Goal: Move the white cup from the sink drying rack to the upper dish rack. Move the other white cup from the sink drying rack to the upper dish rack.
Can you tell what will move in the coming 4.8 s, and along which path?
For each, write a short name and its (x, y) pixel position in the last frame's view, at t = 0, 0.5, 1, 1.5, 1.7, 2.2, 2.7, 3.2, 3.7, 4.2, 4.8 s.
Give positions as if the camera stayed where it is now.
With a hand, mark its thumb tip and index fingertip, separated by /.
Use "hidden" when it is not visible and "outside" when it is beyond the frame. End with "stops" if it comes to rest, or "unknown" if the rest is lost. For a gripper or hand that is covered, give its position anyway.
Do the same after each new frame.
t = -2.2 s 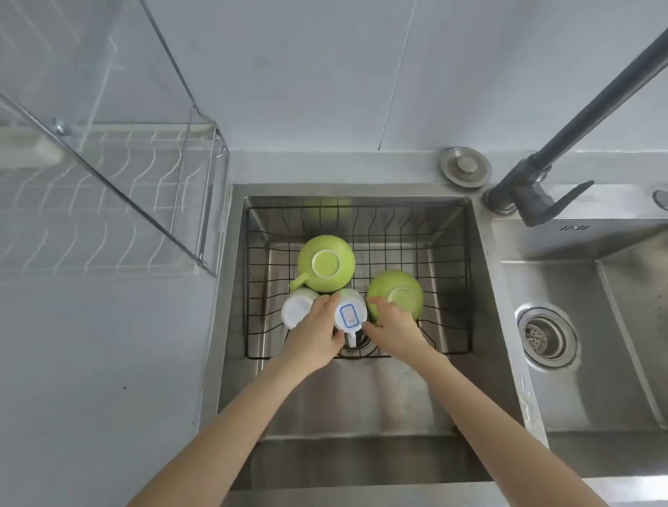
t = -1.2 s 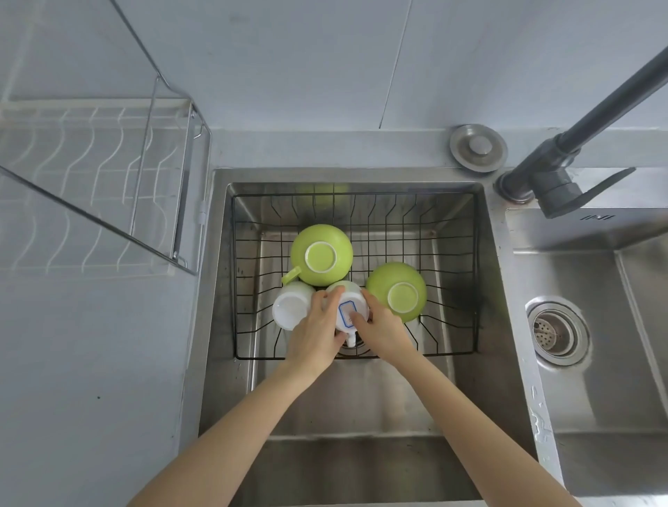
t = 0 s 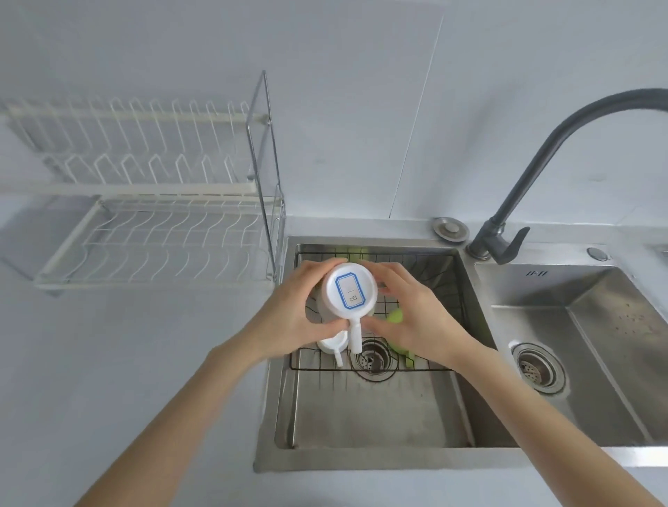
white mug with blue label: (349, 293) (225, 264) (142, 148) (180, 84) (198, 111) (215, 150) stops
left hand: (355, 327)/(356, 263) (210, 302)/(220, 223) (118, 176)/(121, 89) (170, 86)/(178, 35) (188, 109)/(200, 73) (202, 146)/(215, 121) (197, 144)/(203, 109) (192, 97)/(190, 55) (283, 121)/(281, 71) (340, 226)/(336, 185) (340, 295)/(332, 267)
right hand: (356, 320)/(351, 263) (231, 289)/(210, 210) (161, 172)/(138, 89) (182, 92)/(162, 22) (196, 113)/(189, 71) (212, 146)/(217, 121) (215, 140)/(216, 115) (241, 115)/(236, 54) (336, 170)/(335, 113) (379, 240)/(375, 192) (368, 294)/(363, 260)

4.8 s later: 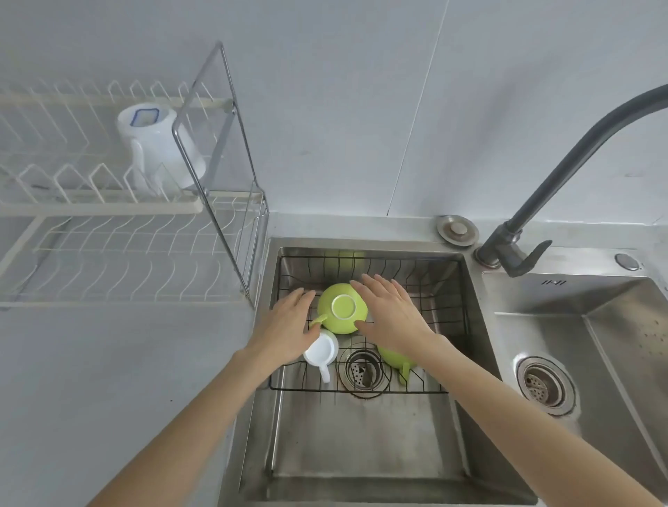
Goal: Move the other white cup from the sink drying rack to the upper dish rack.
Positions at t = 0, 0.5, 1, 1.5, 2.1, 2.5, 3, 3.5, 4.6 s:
plain white mug: (320, 348) (322, 348) (322, 355) (333, 351) (339, 326) (320, 322) (224, 276) outside (63, 146)
left hand: (320, 319)/(314, 283) (311, 357)/(313, 325) (313, 360)/(312, 327) (331, 357)/(334, 322) (344, 349)/(332, 302) (311, 348)/(304, 295) (192, 328)/(181, 236) outside (41, 155)/(47, 124)
right hand: (354, 318)/(350, 274) (345, 352)/(334, 320) (332, 359)/(324, 326) (340, 361)/(337, 323) (342, 350)/(345, 298) (319, 345)/(308, 267) (186, 329)/(145, 218) outside (15, 150)/(16, 93)

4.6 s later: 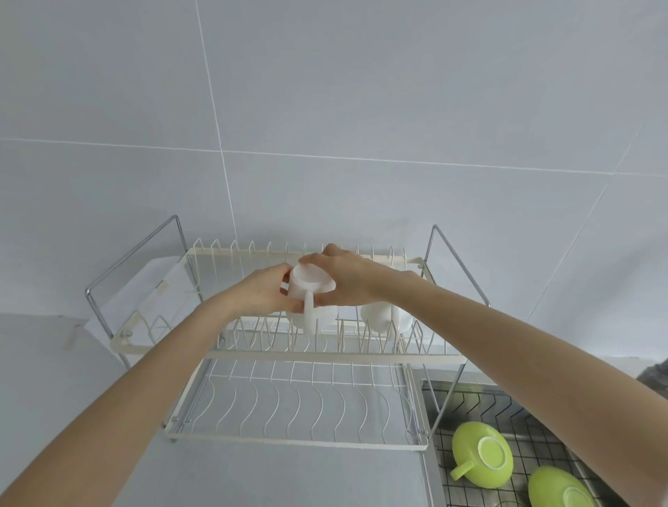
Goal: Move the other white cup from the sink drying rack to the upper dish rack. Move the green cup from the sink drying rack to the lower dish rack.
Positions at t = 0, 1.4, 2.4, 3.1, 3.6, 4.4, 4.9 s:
green cup with handle: (561, 490) (561, 490) (561, 490) (561, 490) (562, 500) (566, 498) (601, 504)
left hand: (314, 305)/(304, 278) (456, 292)/(449, 230) (652, 426)/(626, 363) (611, 480)/(578, 432) (579, 500)/(540, 476) (576, 493)/(538, 468) (618, 506)/(572, 470)
right hand: (306, 303)/(299, 259) (494, 310)/(482, 241) outside/(663, 373) (633, 489)/(611, 448) (591, 505)/(579, 476) (592, 492)/(585, 475) (625, 492)/(613, 473)

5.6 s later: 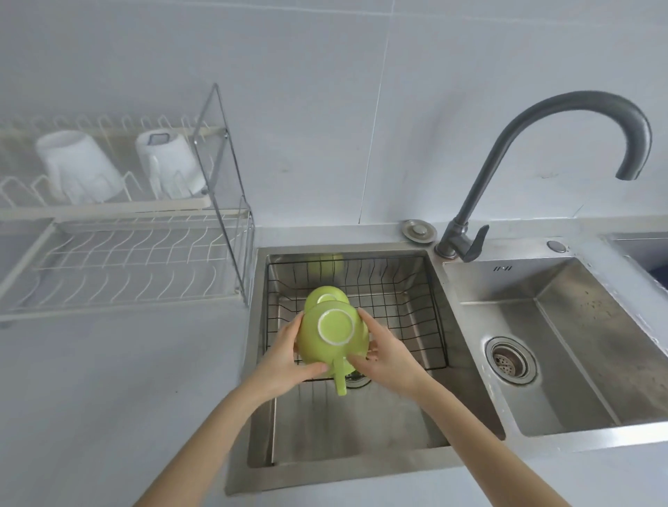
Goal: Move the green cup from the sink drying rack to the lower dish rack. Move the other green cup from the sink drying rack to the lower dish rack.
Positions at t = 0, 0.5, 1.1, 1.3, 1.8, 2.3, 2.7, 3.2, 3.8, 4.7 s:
green cup with handle: (333, 338) (233, 337) (175, 281) (183, 268) (198, 264) stops
left hand: (330, 367)/(309, 309) (213, 360)/(202, 306) (161, 310)/(159, 266) (170, 294)/(166, 259) (187, 286)/(180, 255) (182, 288)/(174, 249) (160, 303)/(156, 268) (219, 331)/(219, 293) (311, 319)/(308, 289) (329, 300)/(318, 286)
right hand: (344, 356)/(356, 306) (222, 368)/(250, 301) (162, 307)/(195, 252) (174, 291)/(202, 243) (191, 280)/(209, 240) (198, 283)/(211, 243) (198, 312)/(211, 272) (269, 342)/(280, 299) (345, 333)/(352, 297) (337, 313)/(348, 309)

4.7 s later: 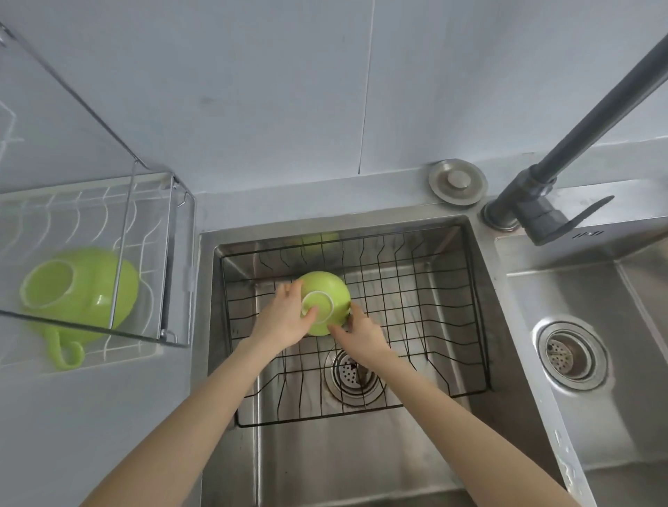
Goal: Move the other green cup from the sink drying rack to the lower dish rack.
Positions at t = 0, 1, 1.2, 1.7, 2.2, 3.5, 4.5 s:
green cup with handle: (322, 302) (321, 331) (314, 356) (237, 438) (52, 462) outside outside
left hand: (318, 303)/(301, 276) (317, 336)/(294, 291) (303, 377)/(282, 314) (205, 503)/(186, 396) outside outside outside
right hand: (330, 321)/(347, 303) (334, 339)/(354, 313) (330, 361)/(350, 324) (250, 435)/(280, 383) (26, 469)/(97, 400) outside (37, 332)/(58, 263)

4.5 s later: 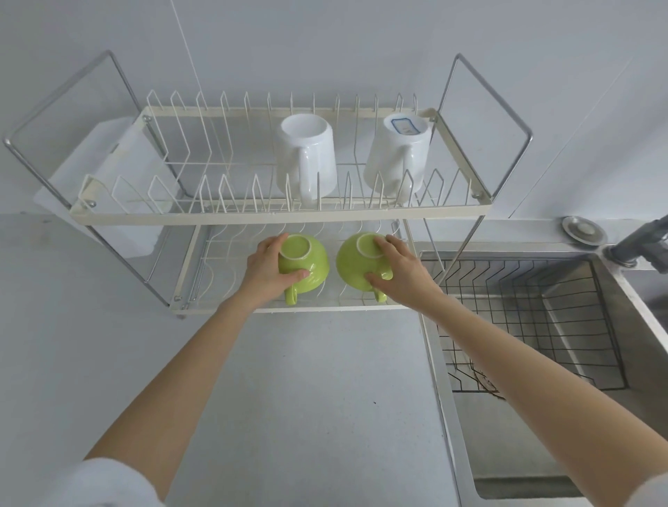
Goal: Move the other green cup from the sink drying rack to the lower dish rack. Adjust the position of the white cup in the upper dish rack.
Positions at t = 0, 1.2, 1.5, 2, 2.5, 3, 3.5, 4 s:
plain white mug: (306, 156) (306, 156) (306, 156) (306, 156) (306, 156) (308, 163) (341, 161) (344, 163)
green cup with handle: (365, 261) (377, 263) stops
green cup with handle: (302, 263) (320, 265) stops
left hand: (307, 272)/(286, 232) (326, 276)/(302, 231) (326, 280)/(305, 234) (338, 256)/(329, 217) (343, 121)/(340, 109) (321, 142)/(308, 109) (357, 144)/(351, 109) (358, 147)/(355, 111)
right hand: (366, 275)/(375, 237) (378, 279)/(388, 238) (381, 291)/(388, 241) (423, 296)/(416, 232) (453, 154)/(437, 124) (393, 143)/(390, 101) (403, 152)/(392, 116) (406, 154)/(396, 120)

